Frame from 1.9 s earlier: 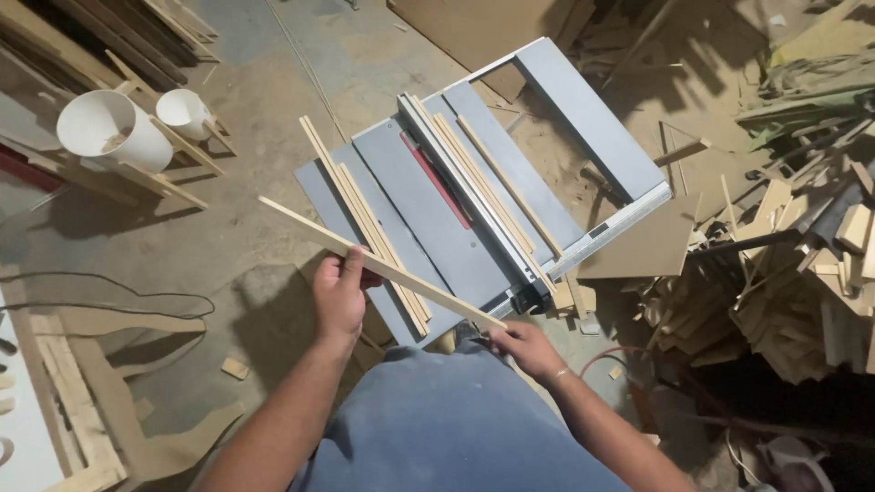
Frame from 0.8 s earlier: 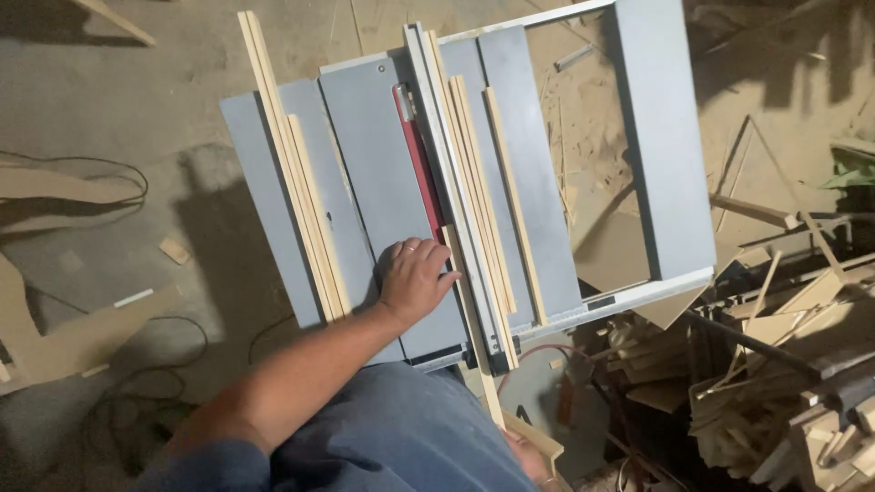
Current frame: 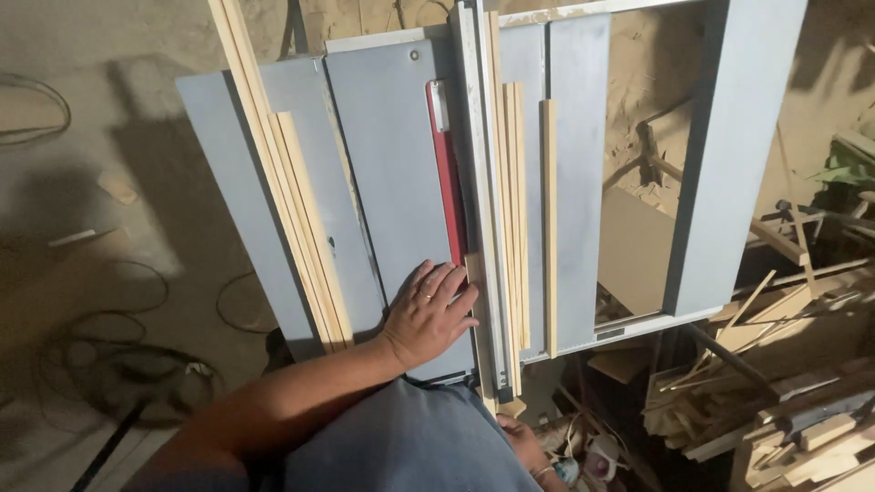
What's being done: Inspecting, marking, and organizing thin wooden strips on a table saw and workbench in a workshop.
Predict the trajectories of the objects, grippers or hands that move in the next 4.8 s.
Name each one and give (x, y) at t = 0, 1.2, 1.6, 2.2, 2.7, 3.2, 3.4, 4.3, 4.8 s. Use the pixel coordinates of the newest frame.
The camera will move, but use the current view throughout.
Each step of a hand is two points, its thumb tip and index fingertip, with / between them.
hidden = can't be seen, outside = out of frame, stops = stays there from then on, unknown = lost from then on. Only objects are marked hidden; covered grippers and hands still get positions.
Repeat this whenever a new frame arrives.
thin wooden strip: (483, 339) (483, 330) (487, 350) (506, 476) outside outside outside outside (594, 474)
bundle of thin wooden strips: (290, 198) (290, 198) (290, 198) (290, 198) (290, 198) (290, 198) (290, 198) (290, 198) (293, 218)
left hand: (479, 318)/(473, 288) (479, 313)/(473, 283) (480, 320)/(473, 290) (462, 299)/(444, 283) (420, 349)/(415, 344) (427, 297)/(406, 303) (426, 295)/(405, 301) (384, 366)/(375, 374) (320, 319)/(247, 275)
right hand: (492, 429)/(485, 435) (492, 430)/(491, 434) (491, 438)/(485, 441) (487, 451)/(483, 445) (456, 407)/(433, 400) (411, 362)/(418, 344) (413, 359)/(419, 346) (402, 472)/(400, 450) (548, 370)/(561, 357)

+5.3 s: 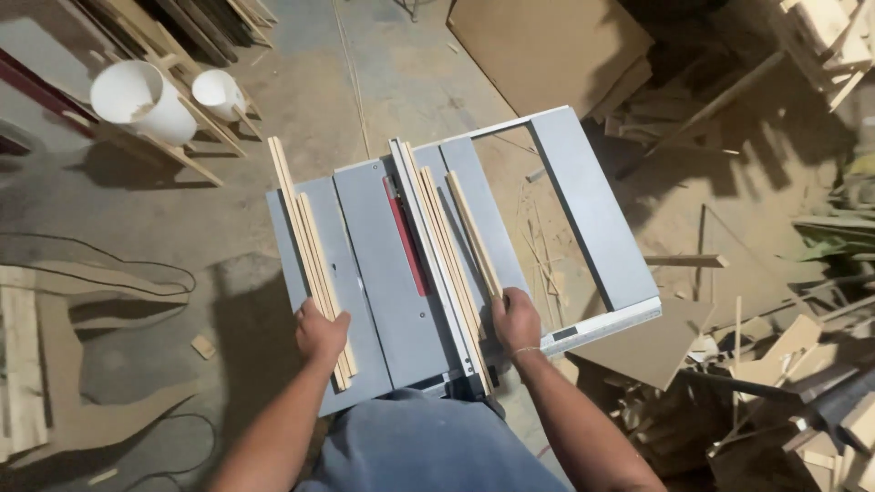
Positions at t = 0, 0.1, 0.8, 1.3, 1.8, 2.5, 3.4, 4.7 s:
thin wooden strip: (483, 253) (485, 251) (505, 244) (489, 268) stops
bundle of thin wooden strips: (312, 262) (311, 262) (367, 252) (369, 257) (339, 275) (335, 291) (335, 291) (315, 304)
bundle of thin wooden strips: (450, 260) (450, 260) (450, 260) (448, 256) (449, 250) (443, 228) (454, 264) (363, 282)
left hand: (347, 313)/(312, 302) (345, 318)/(315, 310) (375, 308)/(361, 298) (386, 306)/(366, 298) (359, 337)/(337, 333) (327, 387)/(313, 381) (322, 403)/(317, 396) (321, 338)/(316, 330)
right hand: (495, 299)/(501, 294) (491, 298)/(498, 294) (503, 296)/(507, 298) (467, 321)/(474, 304) (462, 321)/(475, 320) (403, 168)/(419, 162) (422, 233)/(437, 210) (352, 308)/(367, 301)

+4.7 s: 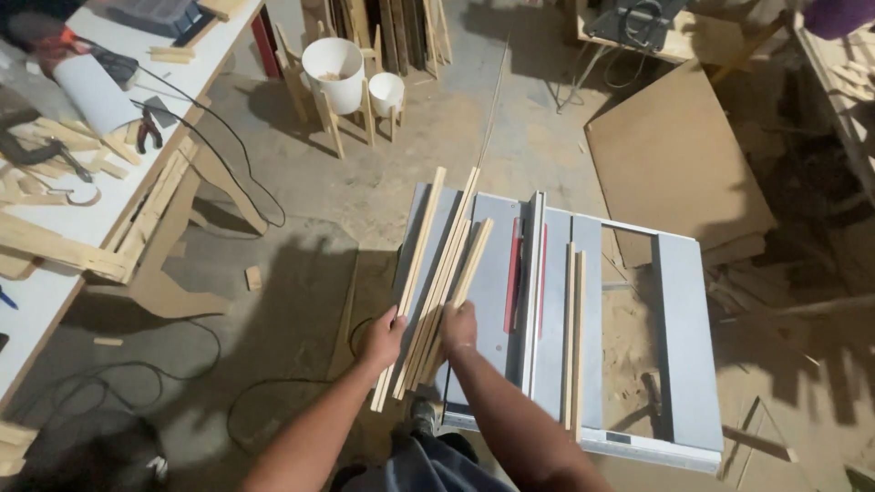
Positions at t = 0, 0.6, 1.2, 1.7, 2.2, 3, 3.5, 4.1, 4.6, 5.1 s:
bundle of thin wooden strips: (412, 284) (428, 259) (362, 325) (212, 316) (129, 316) outside outside outside outside outside
bundle of thin wooden strips: (446, 290) (446, 268) (366, 342) (214, 331) (117, 328) outside outside outside outside outside
left hand: (403, 316)/(396, 307) (424, 334)/(395, 309) (329, 392)/(310, 340) (128, 351)/(96, 293) outside outside outside outside outside outside
right hand: (444, 303)/(454, 306) (435, 313)/(435, 307) (405, 336)/(364, 306) (299, 351)/(270, 302) (176, 360)/(151, 316) outside outside outside outside outside

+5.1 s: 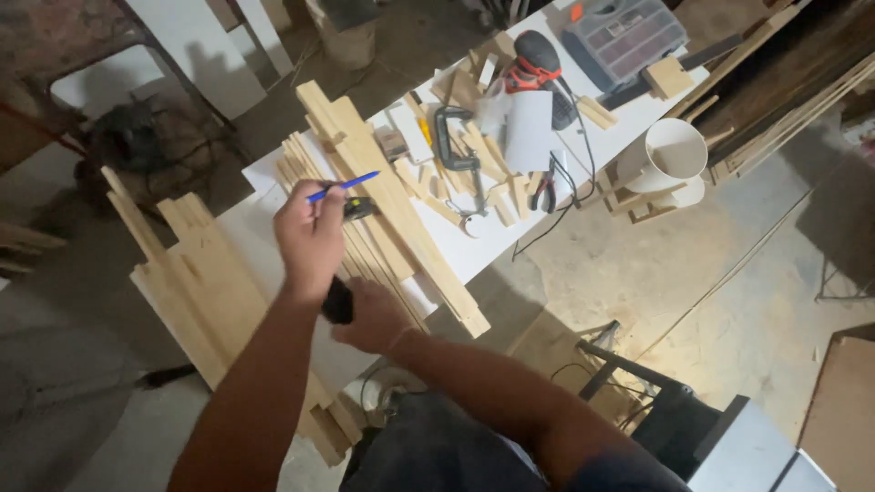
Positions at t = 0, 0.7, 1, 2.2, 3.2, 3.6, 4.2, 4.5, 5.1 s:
black smartphone: (338, 301) (445, 197) (453, 219) (449, 231) stops
black and yellow tape measure: (350, 205) (452, 164) (452, 162) (437, 187) stops
blue pen: (343, 186) (451, 142) (458, 146) (479, 201) (469, 236) stops
pair of long wooden strips: (235, 294) (235, 294) (235, 294) (235, 294) (270, 311) (288, 299) (276, 320) (273, 305) (266, 319)
short square wooden stick: hidden hidden hidden hidden (252, 378) (237, 396) (245, 419) (225, 446) (259, 429)
short square wooden stick: hidden hidden hidden hidden (240, 388) (225, 405) (236, 427) (214, 452) (248, 431)
left hand: (336, 188)/(333, 212) (451, 140)/(449, 162) (460, 142)/(456, 157) (475, 289)/(473, 255) (300, 425)/(287, 410) (297, 461)/(274, 440) (271, 442)/(270, 438) (260, 481)/(255, 481) (284, 481)/(279, 459)
right hand: (328, 330)/(349, 292) (425, 219)/(444, 207) (443, 247)/(464, 225) (486, 215)/(483, 204) (286, 409)/(301, 359) (305, 379)/(321, 351) (325, 442)/(342, 432) (329, 424)/(353, 392) (321, 448)/(346, 402)

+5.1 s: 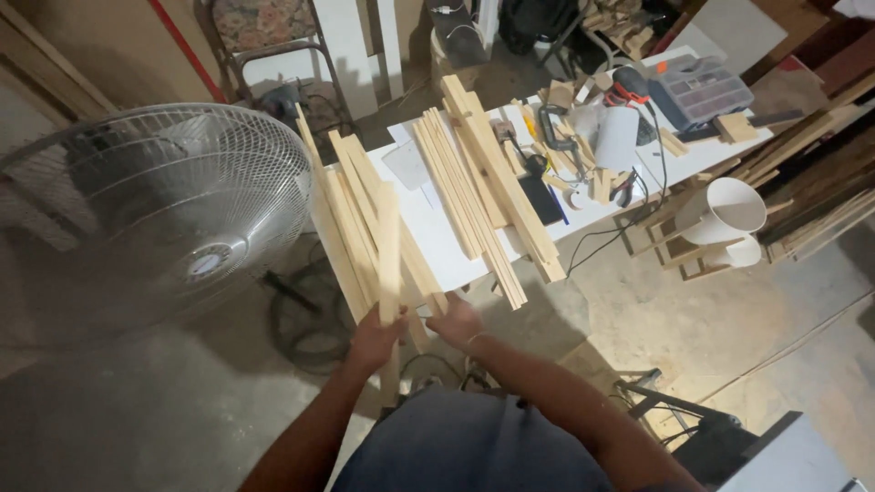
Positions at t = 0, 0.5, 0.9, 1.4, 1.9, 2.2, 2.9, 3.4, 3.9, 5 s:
pair of long wooden strips: (390, 230) (473, 229) (570, 302) outside outside outside outside stops
short square wooden stick: (392, 280) (398, 268) (473, 285) (629, 459) outside outside outside outside outside outside
short square wooden stick: (384, 280) (387, 268) (463, 277) (622, 443) outside outside outside outside outside outside
left hand: (409, 316)/(399, 311) (418, 306)/(409, 302) (484, 324)/(478, 319) (641, 491)/outside outside outside outside outside outside outside
right hand: (425, 322)/(445, 300) (517, 382)/(506, 361) (587, 470)/(584, 435) outside outside outside outside outside outside outside

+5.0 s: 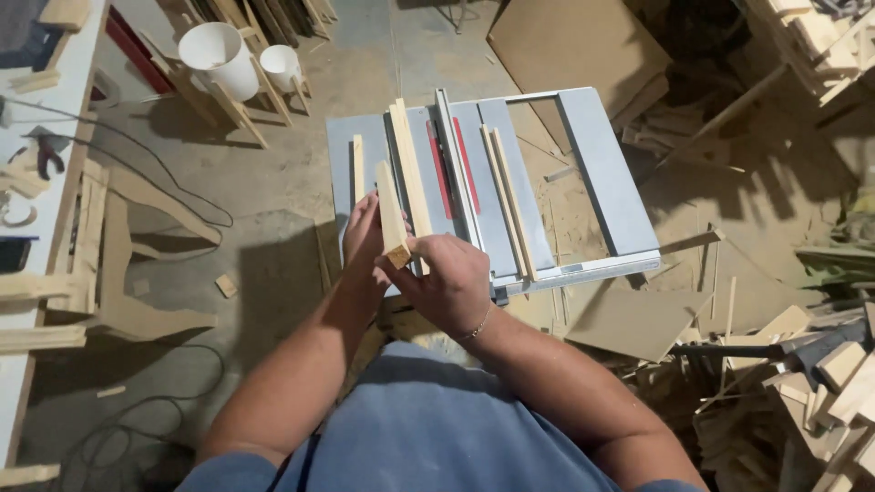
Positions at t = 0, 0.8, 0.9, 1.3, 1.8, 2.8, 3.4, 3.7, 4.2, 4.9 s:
short square wooden stick: (391, 212) (386, 247) (385, 248) (381, 250) (382, 247) (384, 238) (384, 230) (386, 230) (358, 214) (397, 233)
left hand: (371, 195)/(377, 194) (372, 225)/(373, 220) (371, 226)/(370, 221) (370, 226)/(370, 222) (371, 223)/(375, 221) (376, 215)/(378, 219) (372, 211)/(376, 205) (404, 228)/(380, 204) (349, 216)/(362, 223) (366, 210)/(383, 222)
right hand: (383, 257)/(407, 251) (376, 299)/(409, 298) (374, 299)/(405, 301) (368, 303)/(402, 307) (370, 298)/(407, 306) (367, 288)/(402, 295) (378, 275)/(408, 291) (380, 274)/(411, 288) (452, 255)/(482, 226) (473, 301)/(477, 289)

